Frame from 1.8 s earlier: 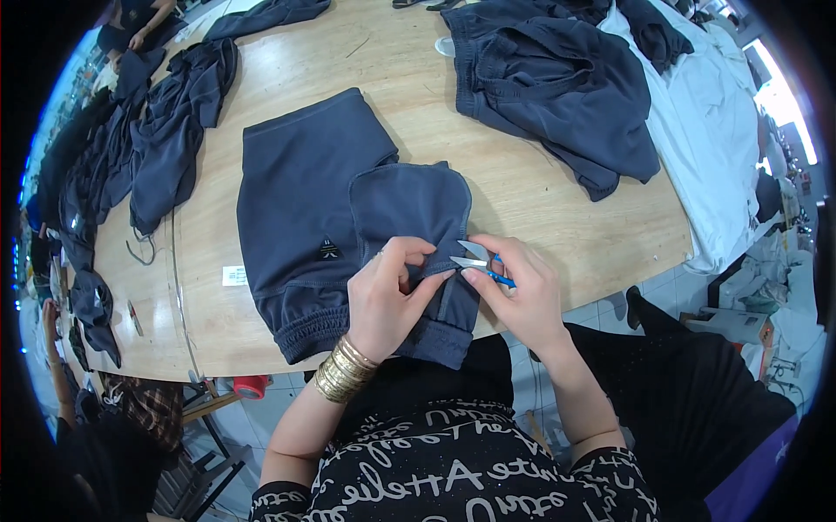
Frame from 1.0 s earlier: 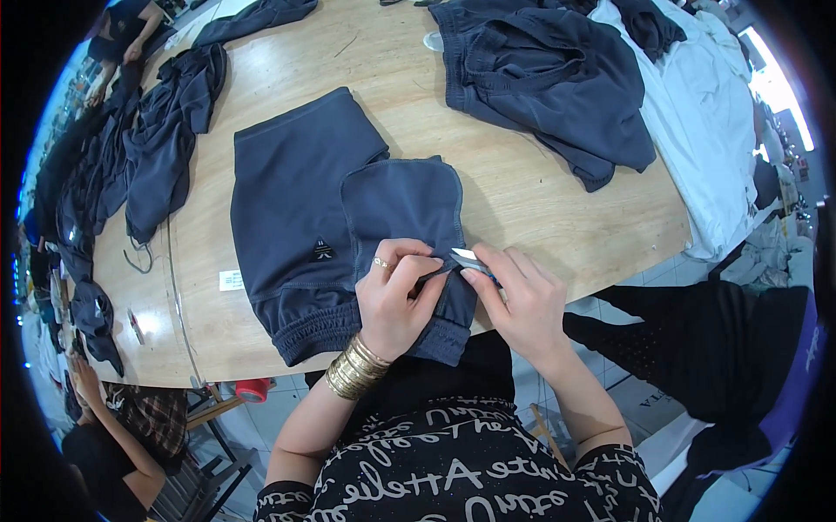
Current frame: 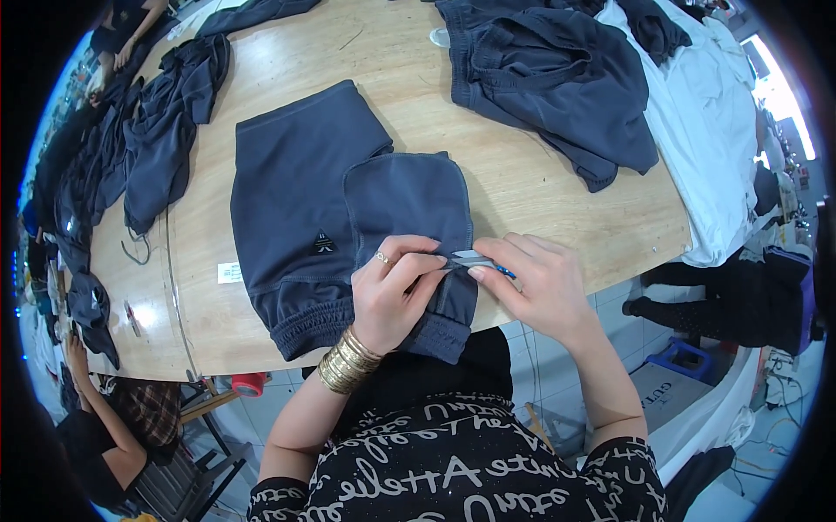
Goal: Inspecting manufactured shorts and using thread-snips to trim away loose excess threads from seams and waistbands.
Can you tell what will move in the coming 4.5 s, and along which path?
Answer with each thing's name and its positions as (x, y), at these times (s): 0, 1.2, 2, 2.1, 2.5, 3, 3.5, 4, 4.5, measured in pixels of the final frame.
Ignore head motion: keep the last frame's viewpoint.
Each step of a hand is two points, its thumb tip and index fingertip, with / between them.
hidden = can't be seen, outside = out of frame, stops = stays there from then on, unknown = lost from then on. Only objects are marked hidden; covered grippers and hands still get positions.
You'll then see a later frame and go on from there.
dark gray shorts: (346, 226) (348, 228) (302, 130) (291, 154) (308, 222) (293, 218) (308, 224) (321, 206) (316, 228)
blue thread snips: (485, 264) (553, 236) (662, 175) (600, 222) (563, 220) (311, 234) (372, 179) (352, 238) (592, 198)
left hand: (436, 268)/(436, 262) (414, 311)/(412, 304) (126, 189)/(134, 168) (155, 246)/(161, 236) (184, 296)/(179, 284) (248, 243)/(237, 230) (279, 256)/(266, 243) (280, 247)/(279, 241) (268, 308)/(265, 288)
right hand: (476, 271)/(484, 251) (531, 226)/(540, 218) (606, 150)/(617, 140) (562, 213)/(561, 199) (533, 208)/(529, 200) (313, 232)/(301, 221) (348, 210)/(347, 193) (362, 227)/(344, 219) (562, 200)/(549, 195)

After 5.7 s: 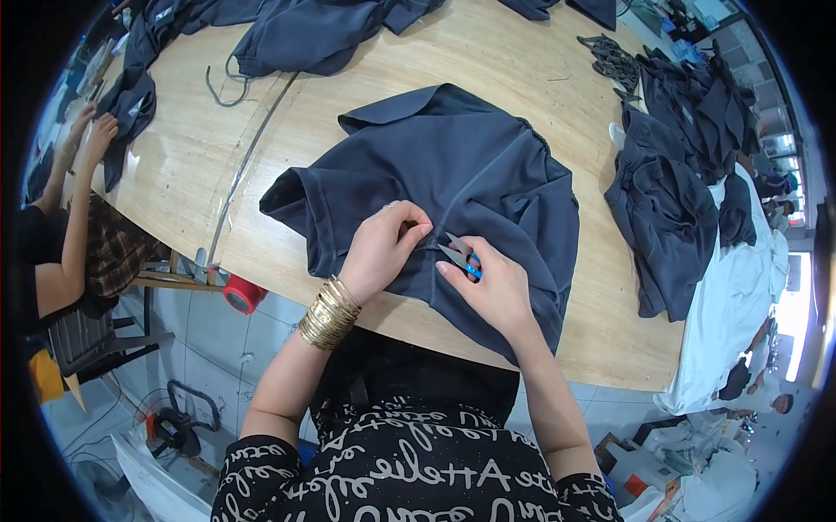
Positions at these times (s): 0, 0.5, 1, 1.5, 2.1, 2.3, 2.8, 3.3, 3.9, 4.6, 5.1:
dark gray shorts: (441, 206) (441, 206) (441, 205) (439, 205) (440, 206) (439, 205) (437, 206) (438, 205) (437, 207) (445, 204) (473, 204)
blue thread snips: (464, 260) (479, 258) (469, 263) (470, 260) (463, 261) (462, 241) (457, 239) (453, 240) (539, 238) (444, 266) (412, 243)
left hand: (424, 228)/(420, 223) (426, 240)/(422, 230) (416, 238)/(410, 235) (424, 246)/(425, 234) (420, 231)/(415, 227) (422, 229)/(414, 226) (426, 227)/(419, 225) (427, 227)/(420, 229) (318, 312)/(310, 313) (417, 249)/(415, 241) (376, 228)/(382, 222)
right hand: (451, 265)/(463, 249) (454, 259)/(467, 242) (450, 266)/(464, 244) (449, 267)/(463, 245) (458, 248)/(475, 244) (451, 243)/(471, 247) (443, 244)/(464, 242) (439, 246)/(460, 243) (512, 246)/(521, 235) (439, 265)/(447, 257) (417, 249)/(426, 242)

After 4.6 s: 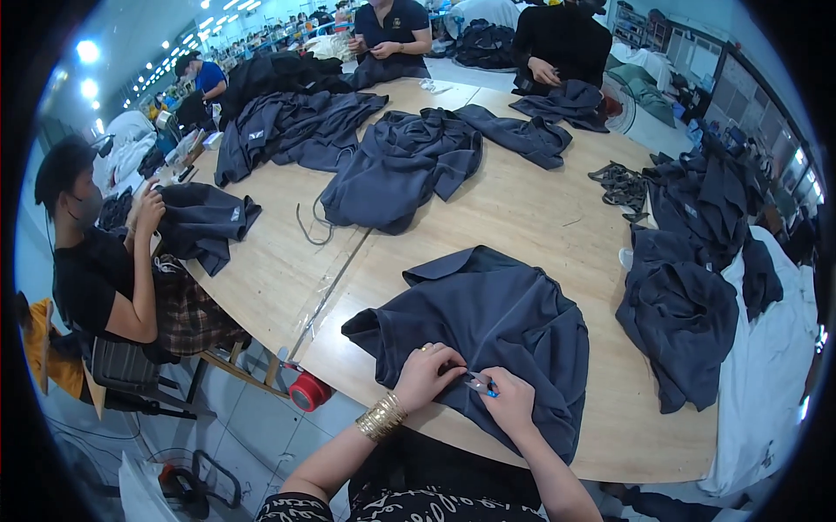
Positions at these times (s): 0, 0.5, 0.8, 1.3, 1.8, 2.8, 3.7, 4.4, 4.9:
dark gray shorts: (483, 337) (507, 337) (511, 344) (513, 340) (510, 352) (642, 422) (689, 322) (696, 318) (696, 318)
blue thread snips: (482, 385) (460, 368) (461, 372) (474, 378) (598, 383) (709, 442) (655, 346) (695, 373) (714, 450)
left hand: (461, 372)/(460, 366) (430, 355)/(435, 351) (435, 354)/(436, 351) (449, 353)/(446, 354) (390, 298)/(385, 287) (583, 425)/(591, 405) (521, 376)/(540, 353) (383, 269)/(373, 248) (635, 319)/(638, 293)
right hand: (478, 385)/(484, 378) (461, 372)/(469, 367) (462, 375)/(470, 369) (472, 378)/(478, 370) (571, 371)/(580, 365) (669, 421)/(692, 400) (642, 348)/(653, 324) (681, 378)/(691, 359) (698, 454)/(706, 443)

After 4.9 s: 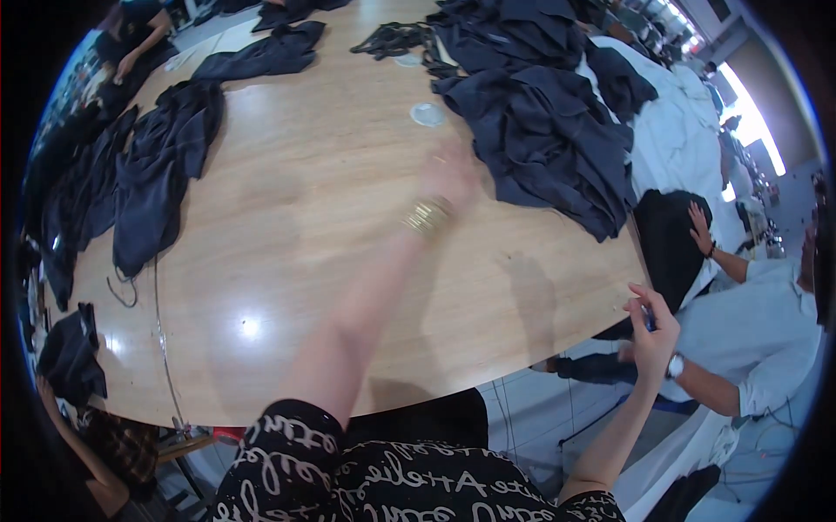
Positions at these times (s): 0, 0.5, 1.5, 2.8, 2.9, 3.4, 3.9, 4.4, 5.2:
blue thread snips: (648, 316) (666, 344) (623, 304) (512, 285) (561, 283) (589, 242) (592, 246) (592, 246) hidden
folded black garments: (670, 241) (670, 241) (670, 241) (670, 241) (670, 241) (670, 241) (670, 241) (725, 244) (682, 240)
left hand: (474, 173)/(463, 144) (520, 296)/(529, 271) (380, 263)/(379, 227) (141, 335)/(131, 326) (111, 351)/(110, 350) (137, 322)/(138, 311) (345, 200)/(359, 222) (445, 258)/(446, 273) (411, 245)/(424, 207)
right hand: (629, 302)/(634, 287) (643, 336)/(649, 319) (612, 273)/(604, 262) (494, 288)/(504, 270) (543, 290)/(550, 278) (571, 244)/(603, 237) (690, 328)/(709, 328) (701, 335)/(717, 348) (751, 309)/(741, 286)

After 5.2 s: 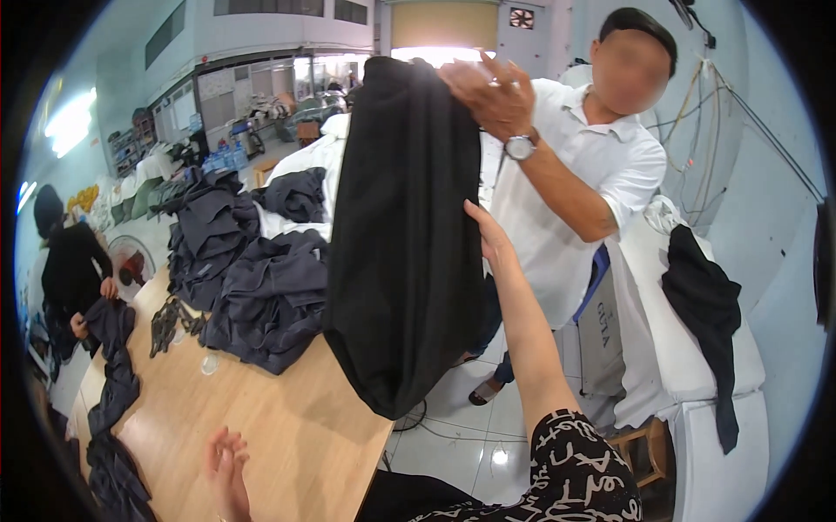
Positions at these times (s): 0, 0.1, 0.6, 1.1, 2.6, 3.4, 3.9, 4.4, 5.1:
folded black garments: (405, 235) (400, 230) (306, 321) (182, 521) hidden (105, 481) hidden hidden hidden
left hand: (225, 450)/(220, 428) (224, 434)/(220, 406) (181, 478)/(161, 449) unknown
right hand: (461, 200)/(449, 199) (456, 194)/(437, 200) (298, 229)/(269, 234) (139, 507)/(130, 493) unknown

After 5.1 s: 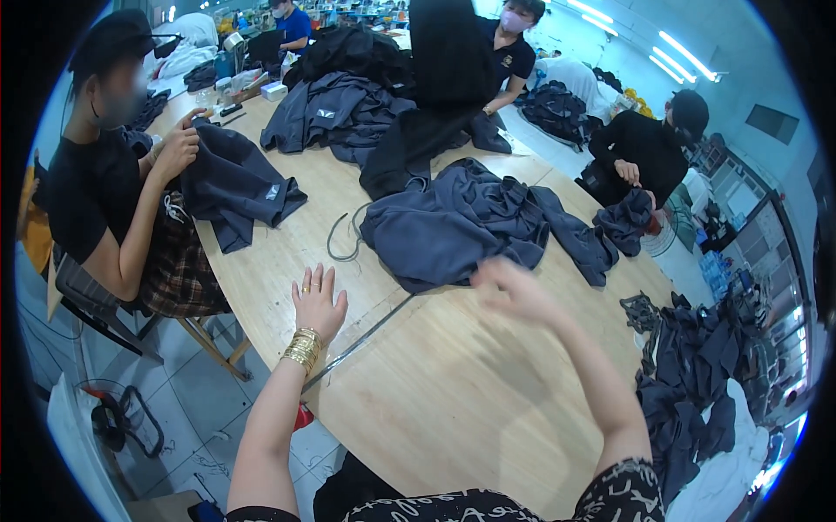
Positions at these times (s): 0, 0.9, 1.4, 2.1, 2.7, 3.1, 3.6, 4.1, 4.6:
dark gray shorts: (677, 431) (677, 431) (677, 431) (677, 431) (677, 431) (687, 453) (721, 467) (570, 444) outside
left hand: (342, 294)/(330, 269) (337, 285)/(325, 263) (334, 286)/(323, 264) (329, 308)/(324, 292) (326, 314)/(326, 319) (379, 352)/(378, 347) (391, 364)/(395, 353) (491, 404)/(488, 399) (552, 482)/(556, 478)
right hand: (484, 304)/(476, 281) (549, 471)/(561, 454) (548, 473)/(558, 458) (544, 479)/(551, 473) (614, 447)/(623, 438) (686, 439)/(693, 434) (684, 425)/(685, 416) (535, 451)/(536, 441) (500, 430)/(501, 409)

